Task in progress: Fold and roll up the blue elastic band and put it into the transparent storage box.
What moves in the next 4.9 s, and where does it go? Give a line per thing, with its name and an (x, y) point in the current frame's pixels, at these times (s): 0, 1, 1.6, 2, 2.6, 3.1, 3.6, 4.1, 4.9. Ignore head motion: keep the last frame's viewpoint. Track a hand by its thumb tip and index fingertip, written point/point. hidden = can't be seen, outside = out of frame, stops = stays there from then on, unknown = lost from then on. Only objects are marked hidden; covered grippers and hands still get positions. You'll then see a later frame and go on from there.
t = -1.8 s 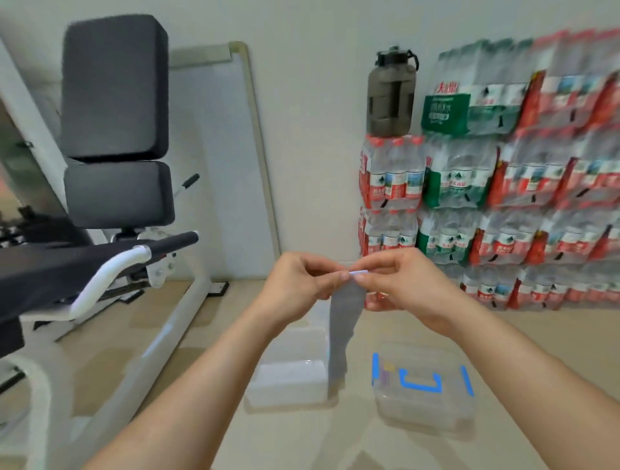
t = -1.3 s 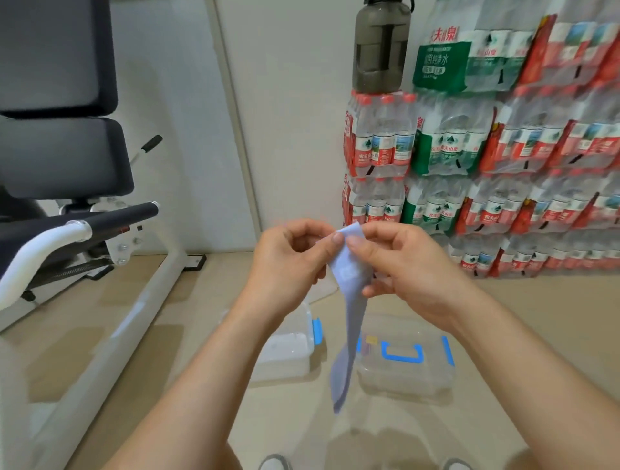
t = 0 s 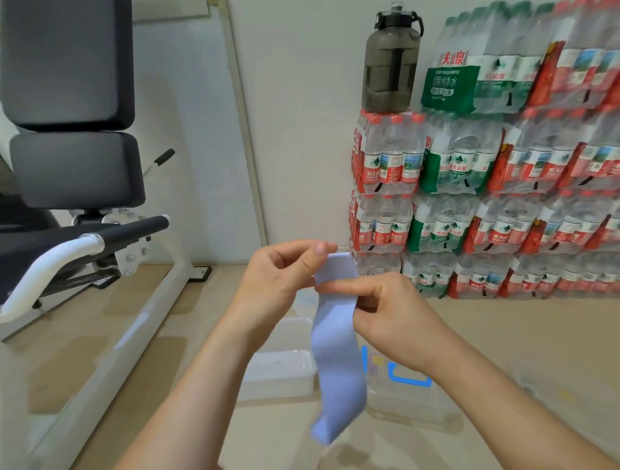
light blue elastic band: (338, 344) (370, 363) (365, 307) (371, 355) (365, 339) (367, 319) (358, 336) (353, 314) (353, 314)
left hand: (328, 245)/(337, 249) (340, 260)/(347, 252) (350, 270)/(366, 262) (354, 277)/(362, 265) (349, 268)/(360, 262) (346, 275)/(363, 266) (358, 271)/(365, 260) (358, 265)/(363, 258) (361, 270)/(363, 257)
right hand: (359, 313)/(307, 289) (361, 258)/(353, 248) (374, 269)/(370, 264) (367, 271)/(362, 265) (366, 263)/(359, 258) (380, 279)/(360, 269) (367, 270)/(364, 257) (368, 267)/(360, 260) (371, 267)/(359, 255)

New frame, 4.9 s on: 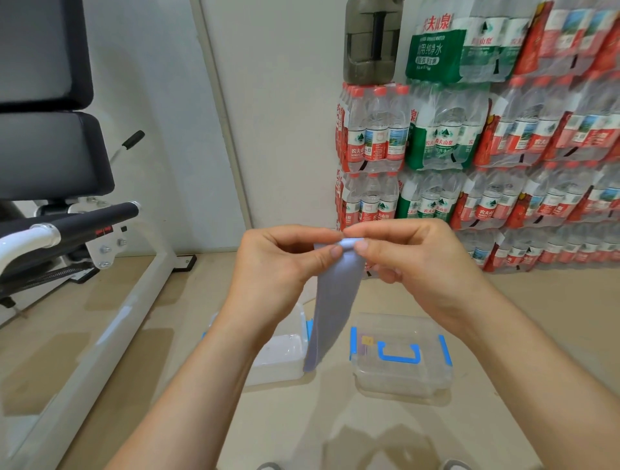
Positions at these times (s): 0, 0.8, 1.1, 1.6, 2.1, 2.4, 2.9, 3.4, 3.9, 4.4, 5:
light blue elastic band: (334, 298) (331, 296) (339, 304) (337, 292) (332, 302) (338, 295) (340, 291) (334, 298) (347, 285) (345, 295) (339, 294)
left hand: (342, 250)/(343, 236) (338, 246)/(339, 228) (335, 243)/(339, 224) (332, 246)/(342, 230) (331, 238)/(332, 230) (336, 243)/(335, 232) (335, 248)/(332, 230) (331, 245)/(328, 235) (332, 256)/(337, 240) (333, 244)/(336, 242) (335, 246)/(335, 240)
right hand: (353, 247)/(340, 234) (349, 237)/(349, 232) (348, 238)/(348, 225) (346, 235)/(341, 229) (342, 239)/(346, 232) (346, 241)/(348, 232) (348, 235)/(347, 228) (345, 236)/(351, 236) (347, 244)/(353, 237) (346, 247)/(353, 242) (345, 251)/(359, 242)

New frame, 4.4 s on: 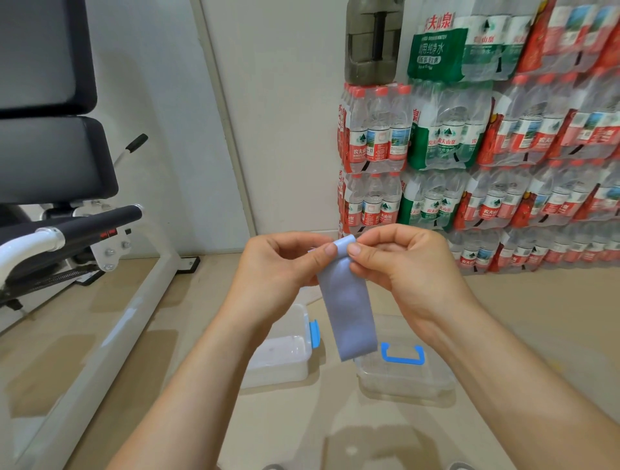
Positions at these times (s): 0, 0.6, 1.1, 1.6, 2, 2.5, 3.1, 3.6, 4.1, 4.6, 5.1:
light blue elastic band: (347, 297) (341, 296) (343, 297) (353, 296) (338, 290) (349, 287) (331, 287) (347, 291) (347, 302) (341, 317) (348, 305)
left hand: (335, 246)/(337, 243) (336, 247)/(336, 242) (334, 258)/(333, 239) (334, 269)/(347, 249) (334, 265)/(345, 254) (338, 269)/(346, 252) (332, 267)/(322, 253) (333, 307)/(361, 236) (346, 337)/(358, 274) (330, 330)/(352, 280) (349, 333)/(363, 259)
right hand: (347, 249)/(355, 244) (346, 253)/(360, 244) (343, 249)/(354, 246) (340, 268)/(344, 253) (325, 269)/(331, 253) (335, 267)/(347, 242) (320, 264)/(328, 250) (346, 260)/(348, 250) (350, 301)/(332, 263) (323, 290)/(328, 269) (348, 278)/(338, 239)

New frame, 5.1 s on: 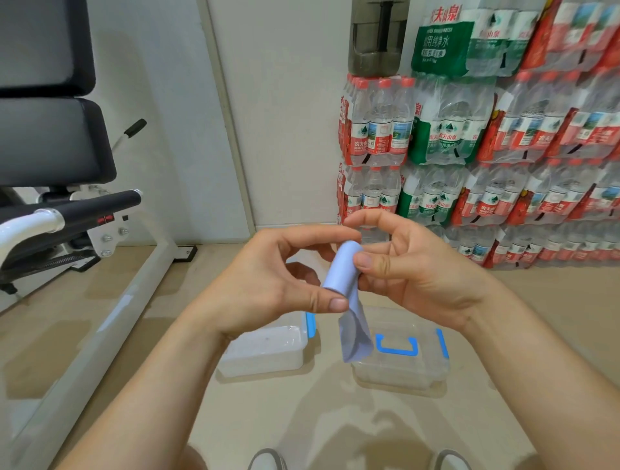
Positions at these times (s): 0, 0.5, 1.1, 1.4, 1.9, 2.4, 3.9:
light blue elastic band: (349, 291) (343, 311) (341, 279) (338, 292) (334, 286) (349, 274) (344, 258)
left hand: (350, 317)/(365, 246) (336, 327)/(365, 278) (334, 302)/(350, 237) (327, 322)/(349, 256) (321, 310)/(349, 265) (342, 304)/(356, 238) (349, 293)/(358, 225)
right hand: (350, 265)/(340, 227) (324, 285)/(332, 258) (342, 279)/(328, 243) (346, 289)/(337, 259) (315, 303)/(321, 260) (343, 255)/(349, 237) (341, 260)/(347, 211)

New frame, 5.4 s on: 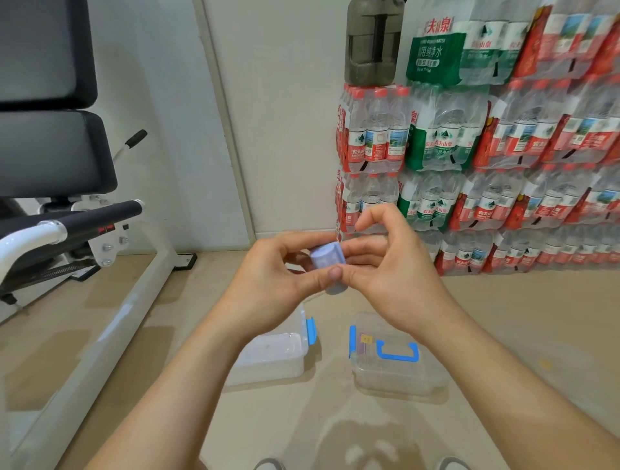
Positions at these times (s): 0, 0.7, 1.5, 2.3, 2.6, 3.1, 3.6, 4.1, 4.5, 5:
light blue elastic band: (329, 261) (332, 255) (276, 234) (246, 299) (277, 322) (259, 347) (244, 365) (241, 359) stops
transparent storage box with blue latches: (270, 352) (270, 352) (270, 352) (270, 352) (262, 340) (288, 347) (292, 347) stops
left hand: (344, 266)/(341, 233) (326, 248)/(313, 253) (284, 238)/(283, 226) (240, 307)/(242, 303) (208, 351)/(204, 339) (227, 368)/(225, 361) (228, 350)/(227, 334) stops
right hand: (328, 269)/(355, 231) (341, 251)/(338, 237) (267, 265)/(270, 223) (248, 300)/(247, 291) (280, 321)/(275, 315) (262, 346)/(254, 340) (243, 360)/(241, 359) (242, 360)/(241, 362) (247, 355)/(245, 358) (247, 359)/(246, 361)

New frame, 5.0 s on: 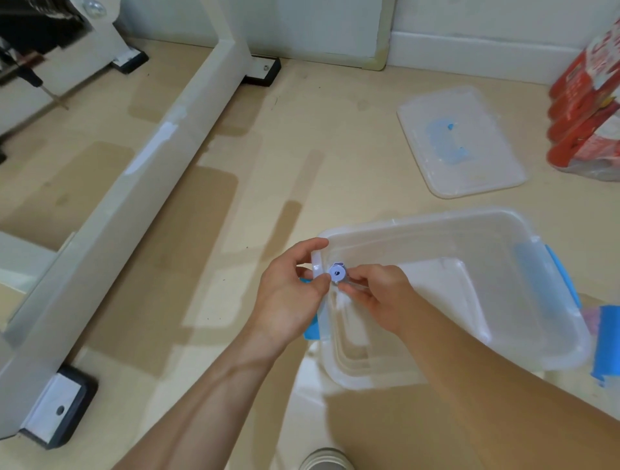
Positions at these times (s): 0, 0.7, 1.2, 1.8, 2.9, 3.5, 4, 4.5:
transparent storage box with blue latches: (449, 297) (505, 384) stops
translucent lid with blue handle: (460, 141) (460, 141) (460, 141) (478, 116) (498, 233) (440, 292) (436, 298) (434, 296)
left hand: (327, 272)/(331, 239) (308, 247)/(316, 214) (429, 131)/(431, 142) (446, 158)/(429, 141) (366, 275)/(389, 268) (336, 324)/(330, 326) (331, 321)/(324, 343) (341, 331)/(328, 322)
right hand: (348, 280)/(343, 278) (375, 277)/(378, 287) (545, 132)/(536, 129) (540, 144)/(535, 119) outside/(614, 196) (572, 290)/(553, 280) (564, 291)/(548, 289) (549, 300)/(551, 270)

